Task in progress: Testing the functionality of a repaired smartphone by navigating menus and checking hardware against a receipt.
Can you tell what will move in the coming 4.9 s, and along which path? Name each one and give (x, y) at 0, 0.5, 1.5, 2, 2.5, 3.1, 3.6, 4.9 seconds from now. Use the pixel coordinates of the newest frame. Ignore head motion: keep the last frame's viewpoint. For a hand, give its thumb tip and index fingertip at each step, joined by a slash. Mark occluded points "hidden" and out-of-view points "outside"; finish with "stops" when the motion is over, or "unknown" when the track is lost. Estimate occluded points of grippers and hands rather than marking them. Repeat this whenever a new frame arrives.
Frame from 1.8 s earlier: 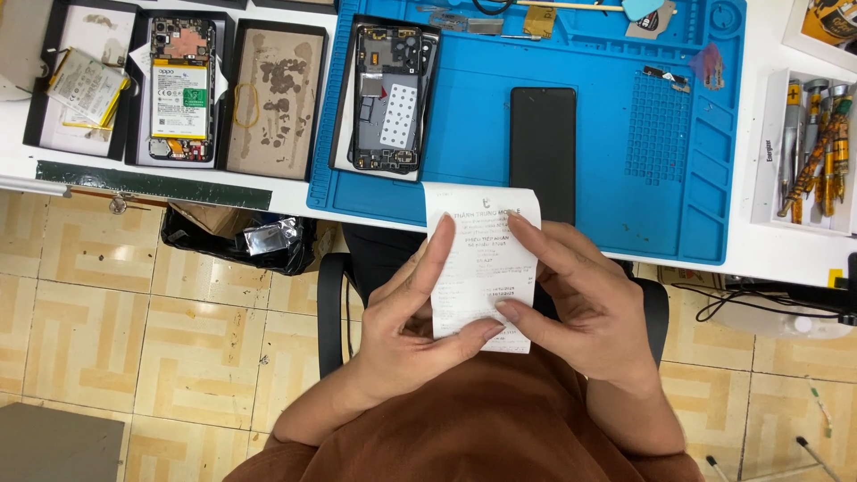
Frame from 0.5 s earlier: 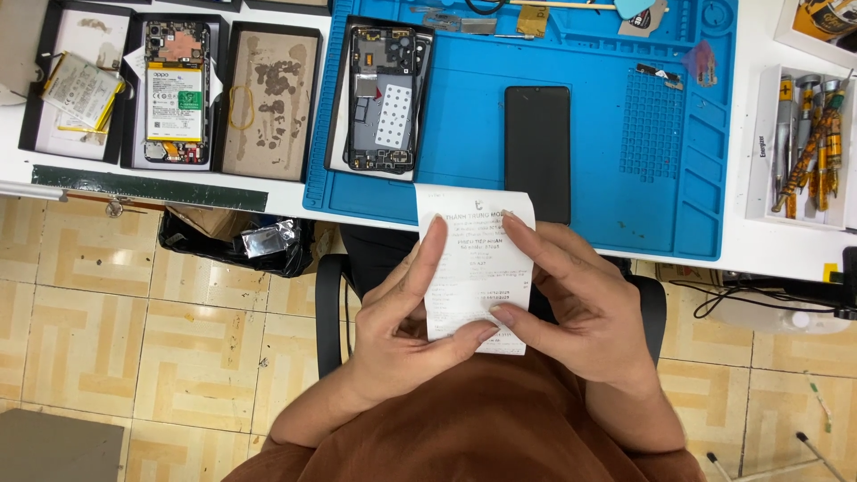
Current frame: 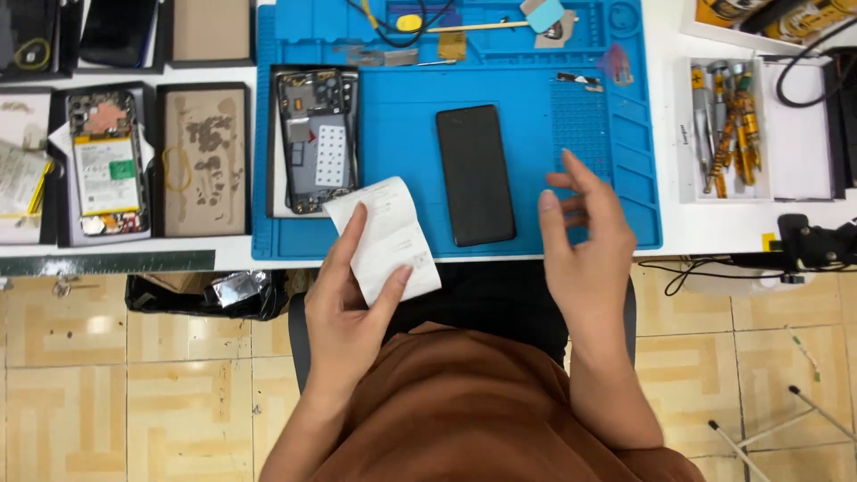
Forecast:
white paper receipt: (387, 241) (405, 180) (413, 233) (413, 233) (413, 233) (413, 233) (413, 233) (390, 190)
black smartphone: (475, 175) (481, 173) (459, 201) (484, 225) (487, 227) (482, 226) (478, 224) (495, 176)
left hand: (403, 272)/(361, 212) (385, 179)/(362, 128) (472, 222)/(476, 153) (502, 251)/(502, 175) (508, 257)/(510, 178) (501, 257)/(507, 184) (502, 254)/(508, 189) (395, 216)/(373, 225)
right hand: (550, 196)/(568, 154) (462, 221)/(526, 155) (557, 299)/(585, 230) (548, 261)/(563, 206) (551, 267)/(572, 211) (546, 268)/(568, 207) (541, 262)/(558, 206) (536, 216)/(540, 192)

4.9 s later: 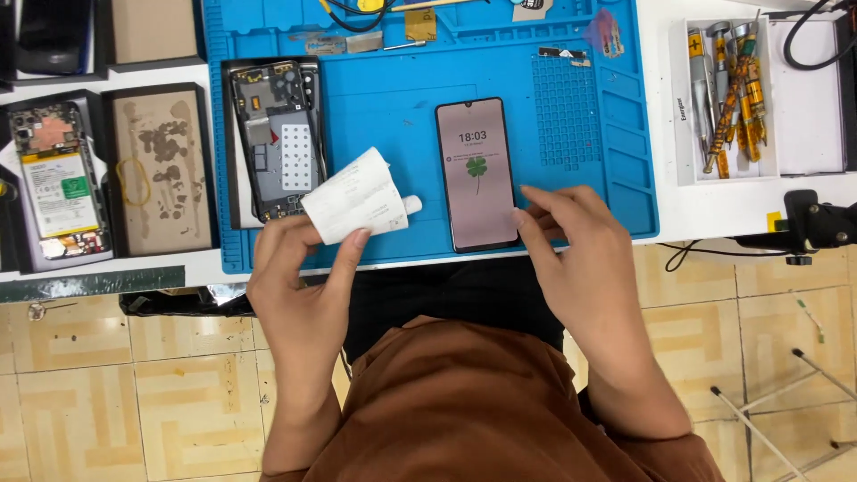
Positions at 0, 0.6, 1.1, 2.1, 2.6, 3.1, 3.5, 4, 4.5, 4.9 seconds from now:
white paper receipt: (358, 198) (299, 184) (386, 179) (368, 199) (386, 209) (396, 204) (396, 204) (395, 206) (377, 179) (379, 172)
left hand: (365, 227)/(341, 238) (290, 211)/(275, 184) (344, 182)/(358, 174) (327, 198)/(305, 169) (379, 197)/(347, 156) (399, 209)/(349, 152) (397, 210)/(348, 153) (395, 208)/(345, 153) (394, 207)/(350, 154) (395, 197)/(351, 144)
right hand: (520, 216)/(524, 188) (549, 213)/(540, 136) (528, 258)/(512, 205) (426, 279)/(418, 253) (438, 272)/(427, 246) (448, 282)/(442, 252) (445, 285)/(440, 258) (444, 287)/(439, 260) (488, 273)/(487, 240) (471, 228)/(476, 166)

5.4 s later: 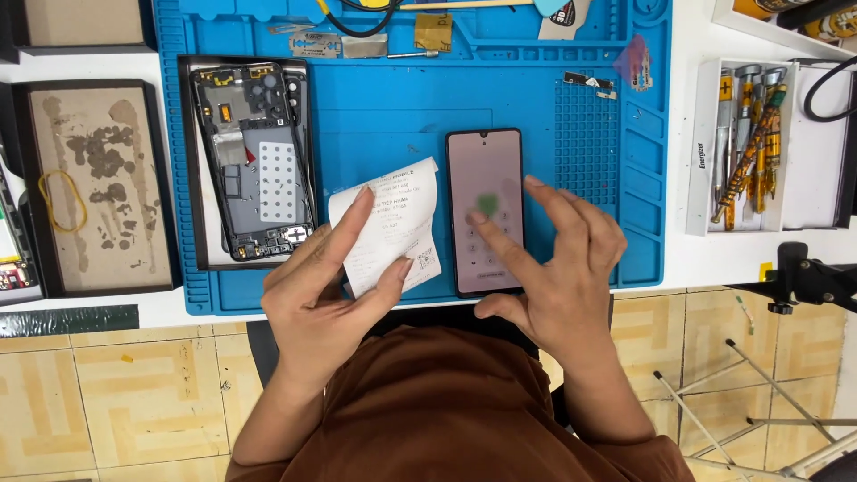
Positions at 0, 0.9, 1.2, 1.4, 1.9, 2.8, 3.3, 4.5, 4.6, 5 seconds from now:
right hand: (469, 318)/(477, 214) (543, 310)/(527, 240) (544, 318)/(528, 266) (535, 299)/(526, 271) (536, 291)/(525, 270) (509, 300)/(506, 272) (528, 325)/(523, 285) (527, 298)/(519, 282) stops

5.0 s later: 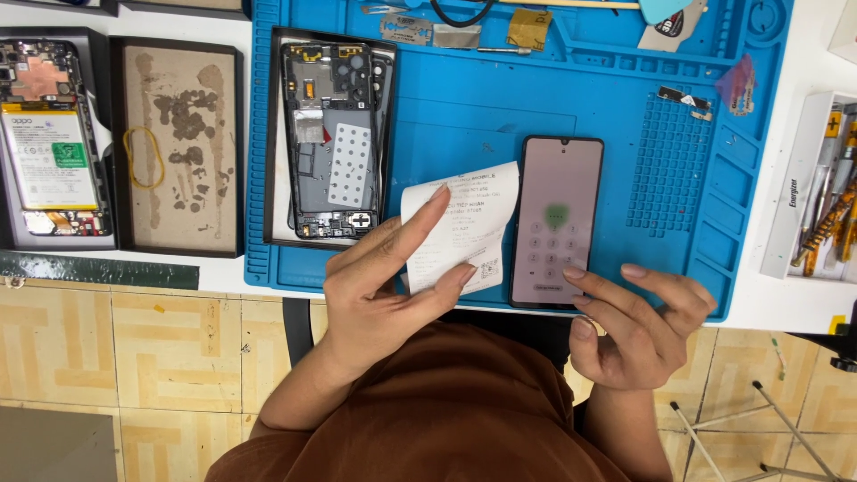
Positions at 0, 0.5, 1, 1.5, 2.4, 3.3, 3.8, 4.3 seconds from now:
white paper receipt: (458, 229) (456, 229) (456, 229) (455, 231) (454, 227) (458, 224) (501, 188) (466, 189)
left hand: (469, 263)/(437, 202) (467, 258)/(436, 195) (470, 260)/(439, 198) (469, 260)/(437, 197) (469, 260)/(437, 197) (498, 275)/(434, 199) (571, 270)/(610, 258) (499, 306)/(547, 319)
right hand: (587, 321)/(578, 301) (598, 293)/(578, 262) (587, 338)/(571, 298) (547, 324)/(549, 256) (634, 364)/(607, 305) (635, 422)/(620, 393) (356, 327)/(362, 335) unknown

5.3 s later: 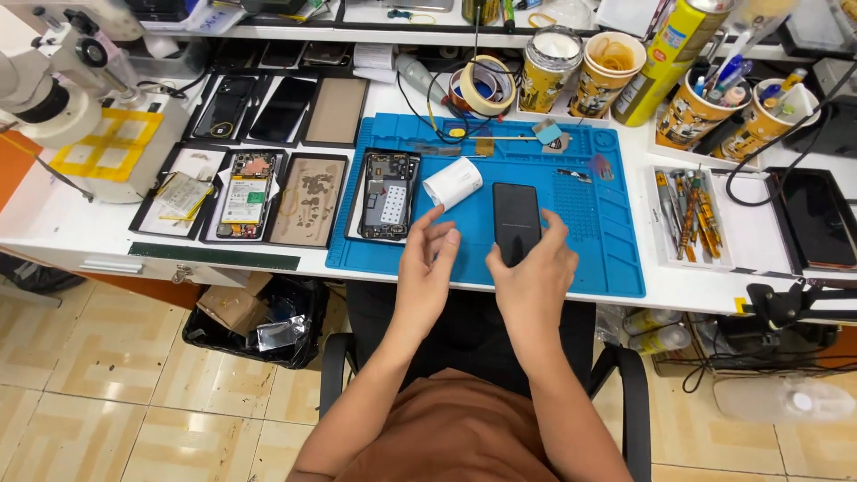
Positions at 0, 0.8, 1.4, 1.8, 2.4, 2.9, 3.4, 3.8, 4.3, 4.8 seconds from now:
black smartphone: (517, 225) (491, 205) (481, 201) (476, 203) (480, 204) (489, 205) stops
left hand: (454, 235)/(446, 211) (464, 198)/(504, 193) (483, 190)/(517, 180) (478, 196)/(516, 183) (472, 192)/(513, 182) (467, 190)/(517, 182) stops
right hand: (498, 251)/(547, 211) (529, 226)/(539, 196) (566, 213)/(560, 209) (573, 214)/(568, 210) (567, 215)/(566, 215) (566, 210)/(563, 215) (563, 210)/(561, 217) stops

